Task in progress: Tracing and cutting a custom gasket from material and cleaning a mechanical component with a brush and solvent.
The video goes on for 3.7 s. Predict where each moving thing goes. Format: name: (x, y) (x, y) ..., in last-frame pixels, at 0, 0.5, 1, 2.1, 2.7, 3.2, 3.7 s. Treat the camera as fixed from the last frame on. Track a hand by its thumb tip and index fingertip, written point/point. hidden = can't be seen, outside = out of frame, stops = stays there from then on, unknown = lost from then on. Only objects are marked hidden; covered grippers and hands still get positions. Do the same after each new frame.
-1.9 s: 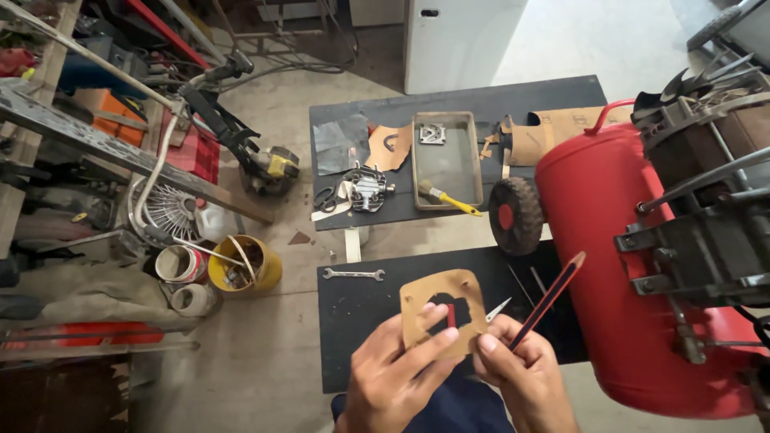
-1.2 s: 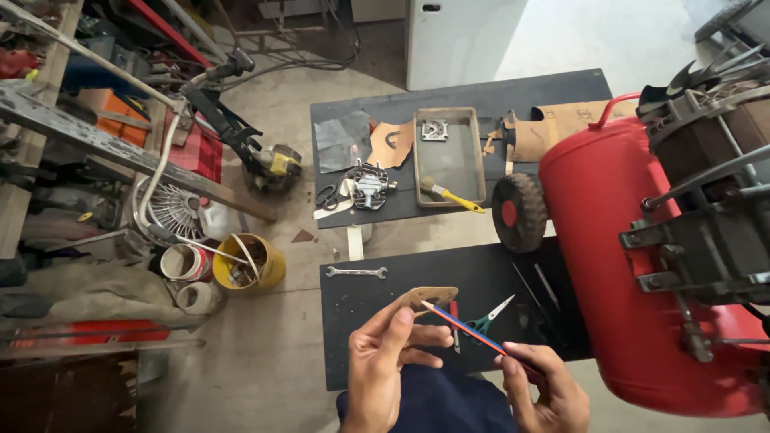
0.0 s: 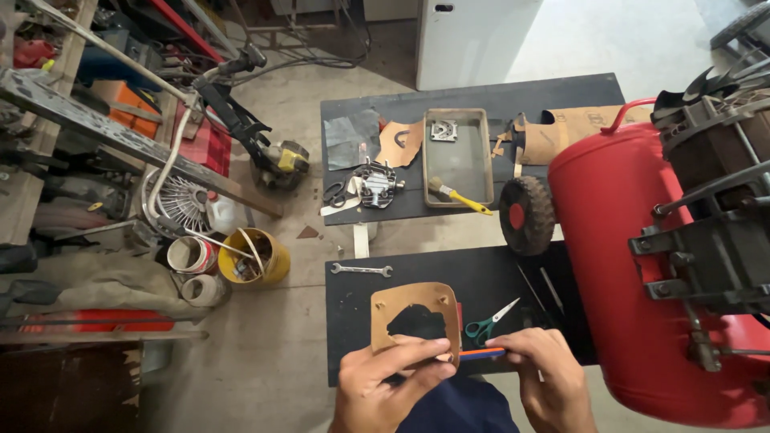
brown paper gasket with corner holes: (416, 320) (438, 324) (455, 322) (442, 316) (407, 322) (356, 337) (326, 328)
red and blue pencil: (478, 354) (474, 359) (489, 370) (471, 352) (405, 372) (363, 380) (399, 314)
left hand: (450, 366)/(444, 345) (470, 372)/(464, 349) (491, 376)/(476, 353) (473, 360)/(459, 333) (430, 372)/(422, 346) (365, 386)/(362, 359) (337, 373)/(335, 346)
right hand: (517, 347)/(493, 343) (507, 351)/(481, 353) (476, 367)/(464, 356) (470, 355)/(451, 340) (434, 352)/(430, 355) (387, 350)/(389, 350) (418, 334)/(401, 317)

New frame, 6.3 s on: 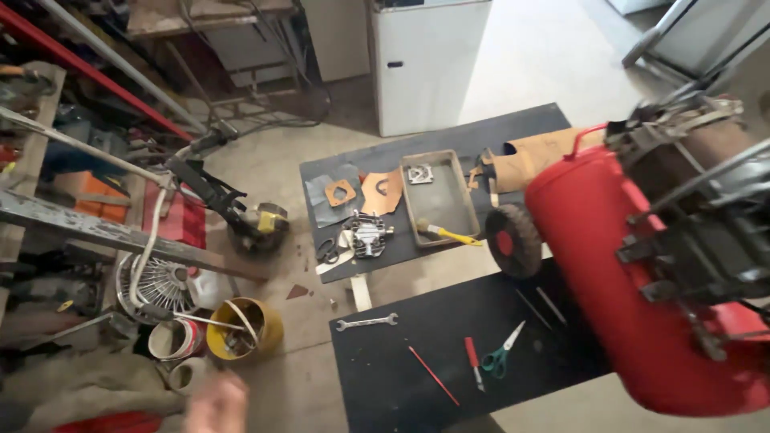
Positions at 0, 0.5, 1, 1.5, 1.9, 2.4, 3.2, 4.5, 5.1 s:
square metal valve plate with green gasket residue: (420, 174) (420, 174) (420, 174) (420, 174) (420, 174) (427, 171) (427, 166) (425, 158) (432, 154)
yellow-handled brush: (449, 233) (449, 233) (449, 233) (449, 233) (451, 231) (447, 214) (473, 196) (474, 190) (473, 188)

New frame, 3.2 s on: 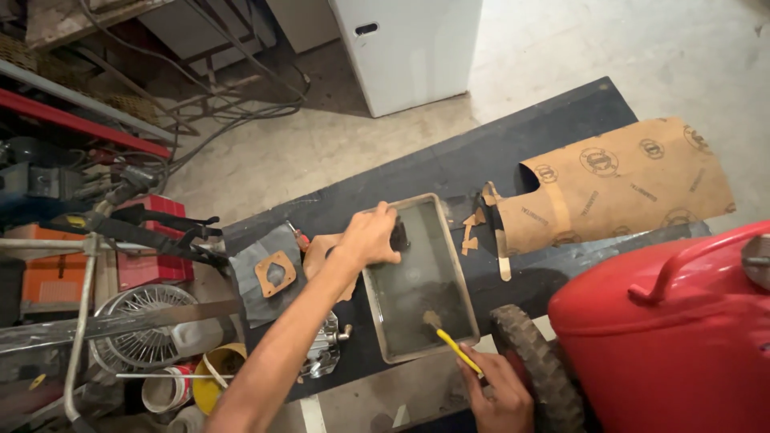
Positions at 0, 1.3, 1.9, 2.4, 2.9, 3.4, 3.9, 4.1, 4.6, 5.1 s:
square metal valve plate with green gasket residue: (396, 235) (378, 253) (385, 250) (402, 272) (397, 248) (380, 260) (386, 303) (388, 324) (379, 338) (357, 343)
yellow-handled brush: (451, 343) (450, 342) (449, 332) (445, 339) (450, 334) (445, 319) (447, 333) (441, 320) (445, 337) (445, 337)
green old gasket scrap: hidden hidden hidden hidden hidden hidden hidden hidden (420, 327) (428, 304)
left hand: (399, 259)/(389, 224) (353, 249)/(393, 236) (384, 259)/(381, 232) (415, 286)/(390, 248) (415, 258)/(381, 228) (389, 270)/(373, 243) (397, 329)/(368, 284) (399, 353)/(365, 304) (389, 359)/(353, 320) (370, 369)/(334, 326)
right hand: (459, 362)/(463, 346) (456, 360)/(460, 345) (452, 364)/(458, 355) (449, 369)/(456, 353) (456, 363)/(461, 350) (446, 359)/(445, 336) (446, 370)/(451, 347) (437, 331)/(425, 333) (412, 338)/(418, 336) (416, 318)/(427, 310)

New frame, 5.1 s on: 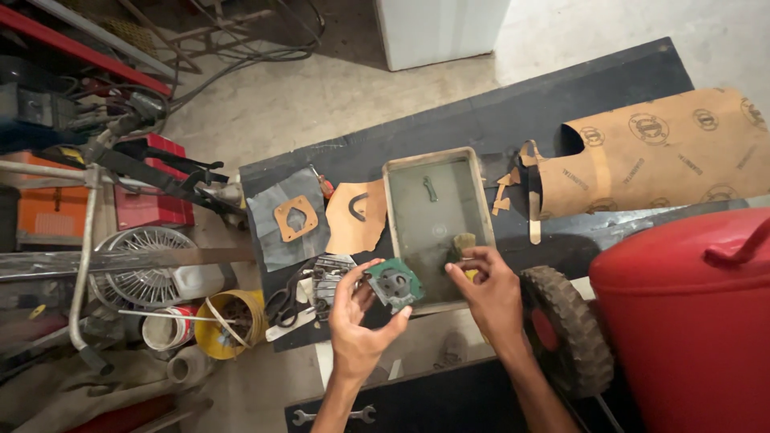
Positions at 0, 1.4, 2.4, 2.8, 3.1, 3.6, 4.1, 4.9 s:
square metal valve plate with green gasket residue: (395, 284) (414, 287) (403, 307) (400, 310) (403, 304) (405, 288) (405, 279) (415, 290)
thin metal scraper blade: hidden hidden outside outside outside outside (467, 334) (474, 267)
green old gasket scrap: (455, 256) (437, 216) stops
left hand: (408, 310)/(372, 265) (424, 318)/(393, 274) (408, 327)/(378, 284) (403, 331)/(374, 287) (404, 322)/(375, 281) (395, 298)/(395, 267) (377, 275)/(421, 251) (386, 278)/(431, 274)
right hand: (448, 267)/(459, 261) (437, 266)/(435, 259) outside outside outside outside (472, 356)/(464, 338) (467, 274)/(465, 254)

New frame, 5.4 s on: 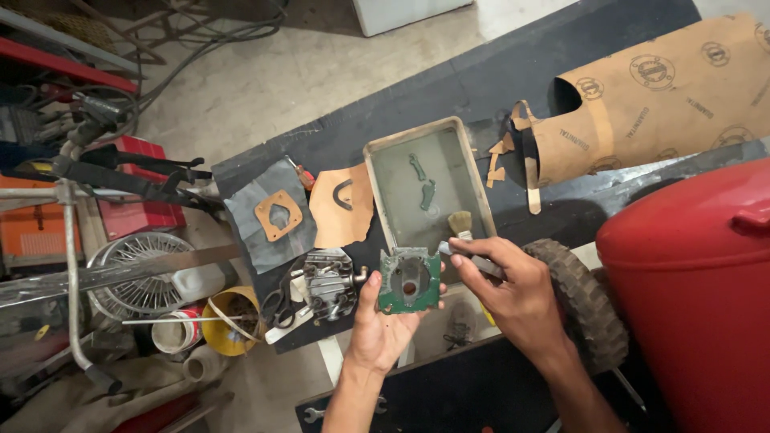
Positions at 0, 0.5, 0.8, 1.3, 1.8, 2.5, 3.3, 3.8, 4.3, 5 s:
square metal valve plate with green gasket residue: (409, 280) (407, 278) (408, 277) (408, 278) (410, 275) (407, 267) (419, 277) (418, 265) stops
thin metal scraper blade: (469, 257) (470, 258) (470, 258) (470, 256) (465, 259) (465, 252) (457, 276) (480, 303) (467, 311) (463, 308)
left hand: (378, 272)/(426, 263) (375, 268)/(424, 259) (376, 267)/(425, 257) (377, 268)/(426, 259) (380, 266)/(420, 256) (374, 256)/(418, 249) (389, 265)/(432, 237) (386, 263)/(414, 238) stops
right hand: (455, 264)/(452, 247) (457, 263)/(453, 250) (457, 262)/(453, 251) (456, 260)/(453, 248) (451, 263)/(447, 252) (448, 258)/(445, 245) (451, 285)/(451, 273) (468, 305)/(470, 290) (455, 312)/(455, 298) (451, 315)/(450, 300)

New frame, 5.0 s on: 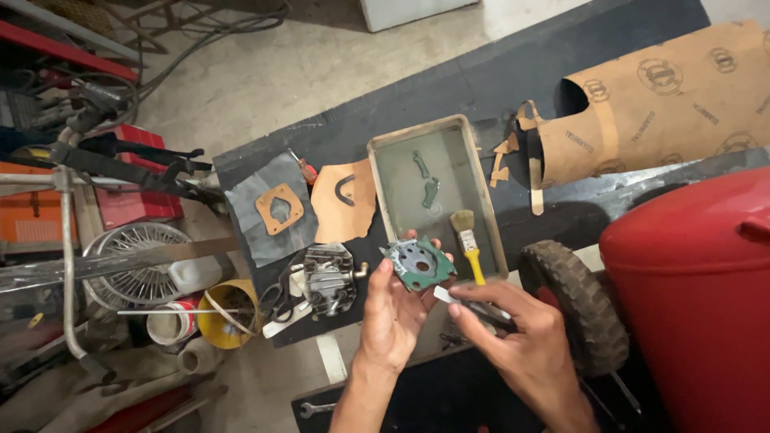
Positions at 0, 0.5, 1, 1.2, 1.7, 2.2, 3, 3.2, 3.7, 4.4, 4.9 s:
square metal valve plate with green gasket residue: (420, 263) (420, 266) (417, 267) (427, 275) (416, 274) (440, 285) (434, 276) (434, 277) (443, 271) (458, 263) (452, 261)
thin metal scraper blade: (466, 307) (466, 307) (467, 306) (465, 300) (499, 292) (477, 276) (475, 287) (473, 285) (478, 272) (500, 254) hidden
small green old gasket scrap: hidden hidden hidden hidden hidden hidden hidden hidden (425, 256) (409, 227) (422, 226)
left hand: (388, 263)/(412, 238) (388, 263)/(414, 238) (390, 269)/(410, 237) (406, 279)/(417, 240) (391, 280)/(408, 237) (435, 336)/(414, 269) (430, 274)/(421, 272) (419, 266)/(415, 266) (420, 266)/(420, 265) (404, 236)/(398, 236) (434, 277)/(435, 265)
right hand: (454, 313)/(453, 298) (454, 312)/(454, 298) (454, 312)/(451, 296) (456, 308)/(452, 287) (488, 296)/(483, 283) (455, 288)/(449, 288) (443, 293)/(454, 292) (445, 290)/(448, 282) (448, 267)/(456, 282) (477, 259)/(486, 281) (470, 263)/(483, 278)

